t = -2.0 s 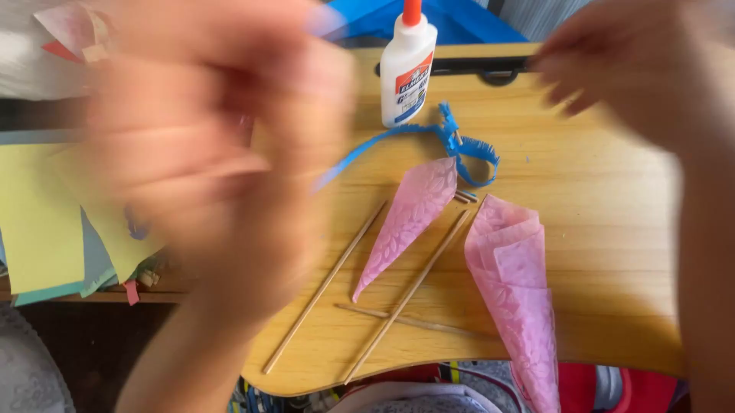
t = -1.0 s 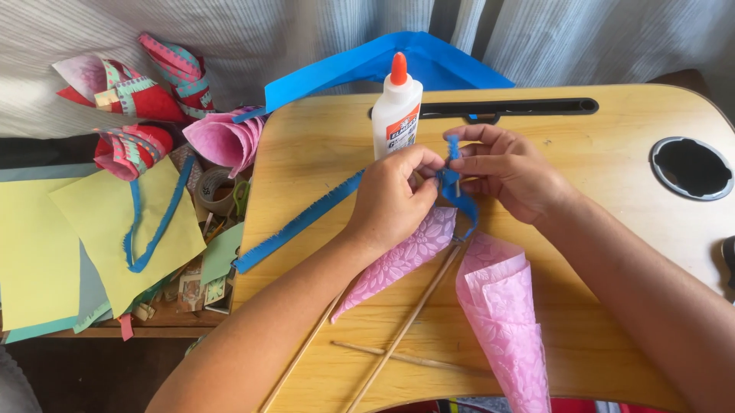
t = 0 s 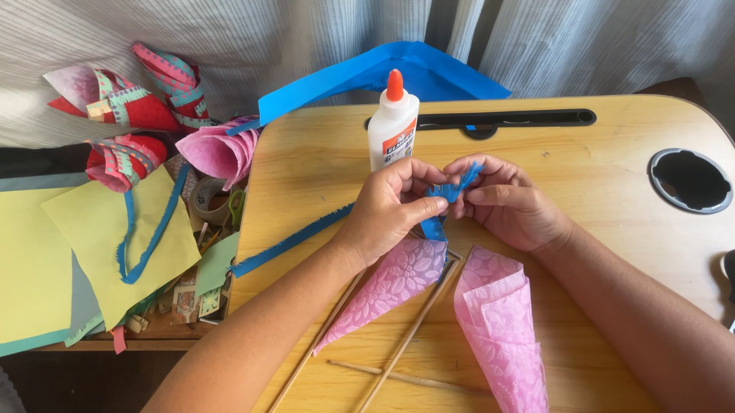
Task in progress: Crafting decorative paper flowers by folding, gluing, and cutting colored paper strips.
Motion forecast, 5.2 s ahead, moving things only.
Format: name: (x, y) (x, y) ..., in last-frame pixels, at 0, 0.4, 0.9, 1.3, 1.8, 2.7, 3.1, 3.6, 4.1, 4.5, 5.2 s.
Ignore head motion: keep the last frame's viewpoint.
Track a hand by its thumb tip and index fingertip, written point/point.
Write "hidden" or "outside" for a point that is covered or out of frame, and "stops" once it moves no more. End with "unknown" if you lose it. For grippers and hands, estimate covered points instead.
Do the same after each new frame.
blue fringed paper strip: (444, 192) (444, 190) (439, 184) (437, 183) (435, 184) (428, 206) (455, 190) (454, 178) (433, 219) (418, 215) (439, 197)
short thin wooden stick: (456, 209) (456, 207) (459, 206) (461, 206) (465, 210) (457, 173) hidden hidden hidden hidden (437, 189)
left hand: (453, 203)/(452, 175) (443, 200)/(442, 174) (433, 193)/(435, 169) (427, 192)/(434, 168) (427, 193)/(439, 168) (436, 200)/(453, 185) (436, 193)/(447, 201) (434, 193)/(438, 208) (433, 180)/(433, 188) (426, 172)/(427, 176) (428, 198)/(426, 191)
right hand: (468, 191)/(456, 169) (467, 190)/(463, 173) (469, 191)/(468, 181) (470, 193)/(474, 186) (469, 194)/(475, 183) (481, 175)/(475, 166) (495, 171)/(461, 159) (461, 186)/(465, 171) (464, 179)/(472, 175) (436, 231)/(430, 188) (450, 193)/(454, 181)

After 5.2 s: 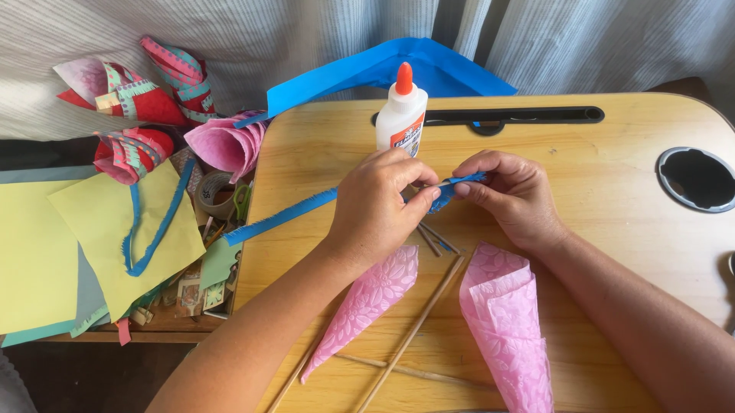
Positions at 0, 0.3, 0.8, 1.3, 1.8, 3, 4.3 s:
blue fringed paper strip: (446, 192) (446, 191) (450, 194) (454, 195) (468, 198) (441, 185) (447, 176)
short thin wooden stick: (443, 184) (447, 183) (447, 182) (450, 180) (458, 181) (463, 189) (465, 197)
left hand: (435, 192)/(433, 185) (432, 187)/(432, 189) (436, 183)/(433, 187) (439, 183)/(434, 181) (443, 183)/(446, 191) (437, 160)/(455, 180) (438, 182)/(434, 167)
right hand: (456, 187)/(460, 176) (452, 190)/(459, 164) (452, 195)/(456, 176) (458, 181)/(455, 174) (485, 182)/(461, 176) (477, 178)/(476, 171) (469, 183)/(470, 145)

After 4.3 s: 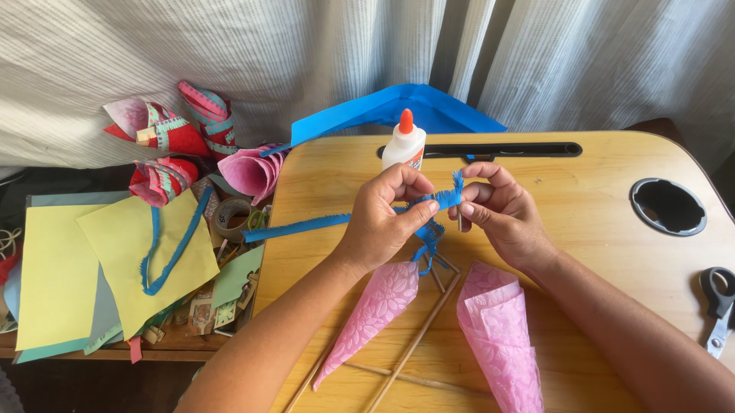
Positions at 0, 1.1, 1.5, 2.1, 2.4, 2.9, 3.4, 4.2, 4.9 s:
right hand: (463, 206)/(463, 174) (454, 214)/(469, 197) (452, 214)/(467, 194) (450, 214)/(462, 170) (449, 213)/(468, 161) (450, 211)/(472, 162) (451, 211)/(472, 162) stops

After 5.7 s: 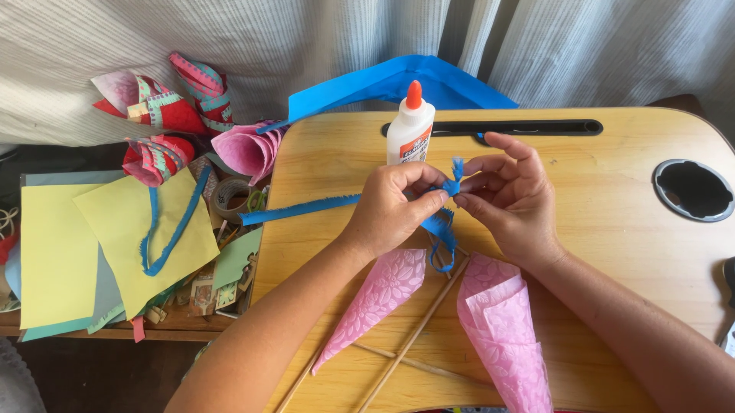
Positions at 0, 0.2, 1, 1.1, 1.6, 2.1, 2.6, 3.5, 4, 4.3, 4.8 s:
right hand: (455, 200)/(494, 132) (451, 202)/(482, 138) (448, 207)/(464, 175) (450, 205)/(464, 177) (452, 201)/(468, 179) (453, 197)/(471, 168) (457, 198)/(472, 161) (444, 210)/(452, 173) (449, 199)/(458, 185) (451, 197)/(455, 185) (457, 201)/(456, 192)

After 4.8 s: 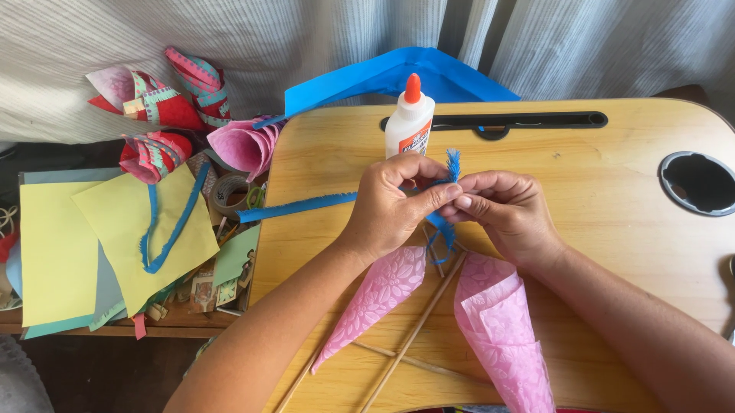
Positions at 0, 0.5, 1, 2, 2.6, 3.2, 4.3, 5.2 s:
right hand: (457, 196)/(456, 187) (449, 200)/(454, 192) (461, 188)/(462, 182) (465, 189)/(460, 184) (454, 200)/(456, 187) (452, 193)/(469, 174) (458, 194)/(457, 170) (446, 201)/(453, 198)

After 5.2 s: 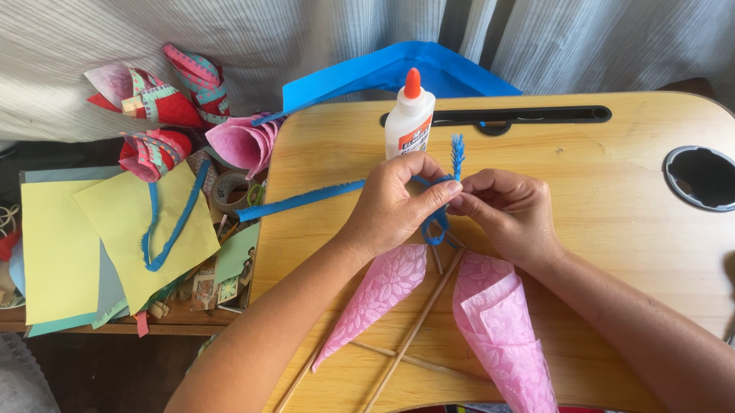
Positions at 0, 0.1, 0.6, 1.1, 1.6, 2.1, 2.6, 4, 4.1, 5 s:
right hand: (448, 198)/(455, 195) (451, 196)/(457, 194) (455, 192)/(458, 192) (461, 184)/(472, 181) (462, 181)/(473, 180) (464, 186)/(465, 189) (465, 187)/(461, 191) (464, 188)/(467, 185) (465, 188)/(468, 185) (456, 189)/(459, 190)

